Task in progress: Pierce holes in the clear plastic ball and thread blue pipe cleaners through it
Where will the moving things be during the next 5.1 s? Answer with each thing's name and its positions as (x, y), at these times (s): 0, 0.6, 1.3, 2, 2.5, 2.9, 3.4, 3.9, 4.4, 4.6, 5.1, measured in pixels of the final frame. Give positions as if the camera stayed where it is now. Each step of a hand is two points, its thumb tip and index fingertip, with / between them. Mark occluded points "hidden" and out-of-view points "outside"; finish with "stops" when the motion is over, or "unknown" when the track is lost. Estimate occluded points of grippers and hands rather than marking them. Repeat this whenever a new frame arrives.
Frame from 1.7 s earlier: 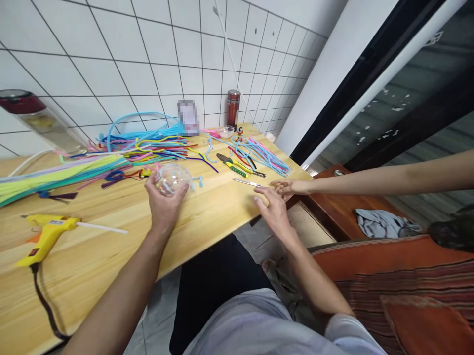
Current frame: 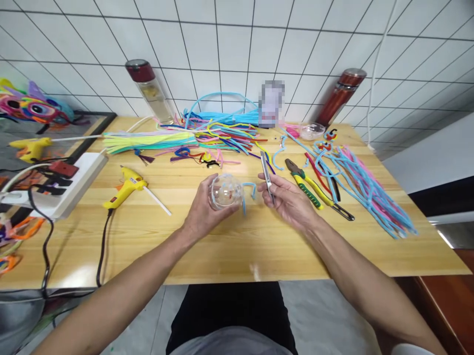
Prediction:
small metal knife: (267, 180) (262, 181) (247, 198) (248, 197) (249, 193) (247, 197) (248, 196) (248, 199) (248, 198) (249, 198) (254, 196)
left hand: (236, 206)/(216, 176) (237, 207)/(216, 175) (239, 209)/(220, 177) (240, 208)/(218, 181) stops
right hand: (267, 186)/(259, 176) (266, 186)/(257, 186) (252, 200)/(250, 203) (252, 197)/(252, 203) (254, 194)/(254, 199) (253, 198)/(254, 204) (253, 197)/(253, 203) (253, 199)/(252, 205) (253, 200)/(252, 204) (253, 200)/(252, 205) (258, 197)/(256, 202)

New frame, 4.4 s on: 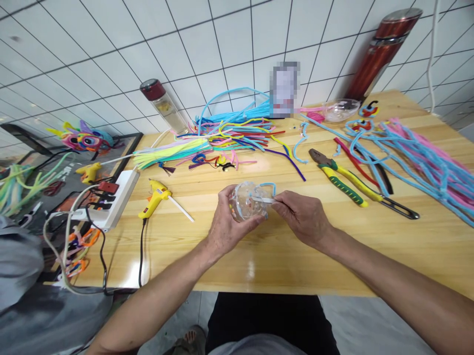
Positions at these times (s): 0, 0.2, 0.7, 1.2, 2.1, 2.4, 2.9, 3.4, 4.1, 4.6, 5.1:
small metal knife: (268, 200) (270, 200) (274, 197) (269, 201) (272, 201) (272, 201) (281, 189) (272, 203) (272, 203) (271, 202) (279, 199)
right hand: (274, 202)/(273, 207) (274, 202)/(274, 207) (279, 199)/(278, 204) (274, 204)/(273, 206) (277, 203)/(276, 205) (276, 203)/(277, 205) (283, 195)/(282, 199) (277, 204)/(276, 206) (278, 204)/(279, 206) (274, 204)/(277, 206) (283, 200)/(283, 205)

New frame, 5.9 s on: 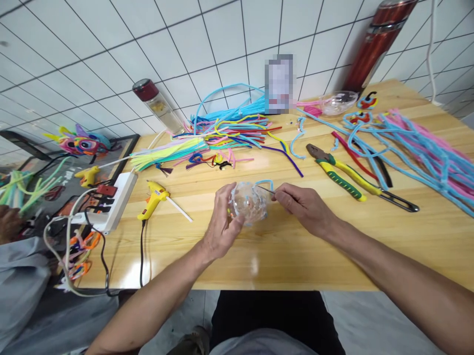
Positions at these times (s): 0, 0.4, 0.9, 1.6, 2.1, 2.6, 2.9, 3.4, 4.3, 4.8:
small metal knife: (269, 191) (267, 198) (263, 199) (264, 199) (263, 199) (264, 199) (270, 191) (266, 201) (266, 189) (266, 200)
left hand: (247, 216)/(235, 185) (257, 221)/(229, 187) (257, 217)/(228, 185) (259, 216)/(229, 185) (259, 216)/(231, 186) (260, 217)/(232, 187) (262, 220)/(235, 188) stops
right hand: (275, 193)/(275, 205) (272, 200)/(273, 207) (269, 202)/(271, 209) (268, 201)/(270, 209) (268, 199)/(268, 206) (268, 200)/(269, 208) (273, 195)/(274, 202) (272, 202)/(274, 209) (270, 195)/(272, 201) (272, 202)/(272, 209)

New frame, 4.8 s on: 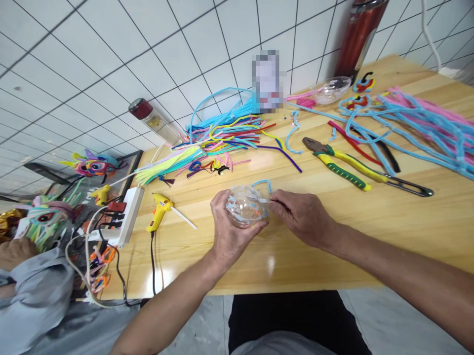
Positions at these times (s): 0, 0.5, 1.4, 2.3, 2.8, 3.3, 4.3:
left hand: (264, 221)/(230, 191) (263, 219)/(230, 192) (259, 215)/(224, 190) (256, 214)/(225, 188) (257, 217)/(229, 189) (257, 221)/(232, 192) (262, 220)/(236, 191)
right hand: (269, 202)/(272, 209) (269, 203)/(273, 211) (271, 201)/(275, 208) (263, 204)/(265, 207) (263, 204)/(267, 205) (271, 197)/(273, 199) (263, 209)/(265, 201)

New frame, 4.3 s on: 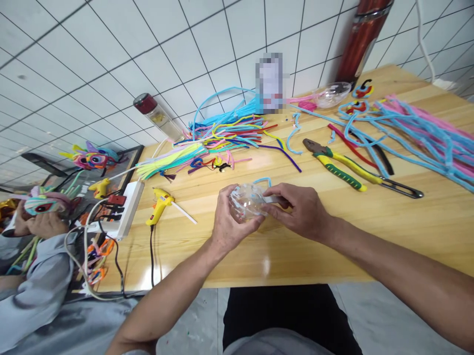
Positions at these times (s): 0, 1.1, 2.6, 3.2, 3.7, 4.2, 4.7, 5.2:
clear plastic ball: (247, 203) (238, 197) (240, 197) (241, 199) stops
small metal knife: (270, 199) (272, 170) (256, 193) (264, 185) (259, 195) (260, 196) (258, 194) (266, 182)
left hand: (262, 216)/(238, 187) (248, 209)/(229, 179) (253, 208)/(232, 183) (257, 213)/(234, 183) (256, 212)/(233, 183) (256, 213)/(233, 184) (257, 216)/(234, 185) (258, 216)/(234, 185)
right hand: (264, 204)/(265, 197) (275, 174)/(282, 183) (259, 193)/(265, 196) (266, 187)/(272, 193) (263, 194)/(270, 197) (265, 194)/(271, 198) (260, 193)/(267, 197) (263, 189)/(269, 191)

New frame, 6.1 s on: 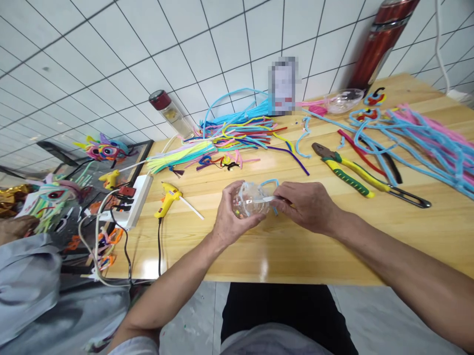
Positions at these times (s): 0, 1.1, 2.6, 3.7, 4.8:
small metal knife: (270, 198) (267, 199) (268, 200) (268, 197) (269, 186)
right hand: (272, 199)/(280, 203) (270, 200)/(279, 203) (272, 200)/(281, 204) (268, 199)/(277, 202) (273, 190)/(275, 188)

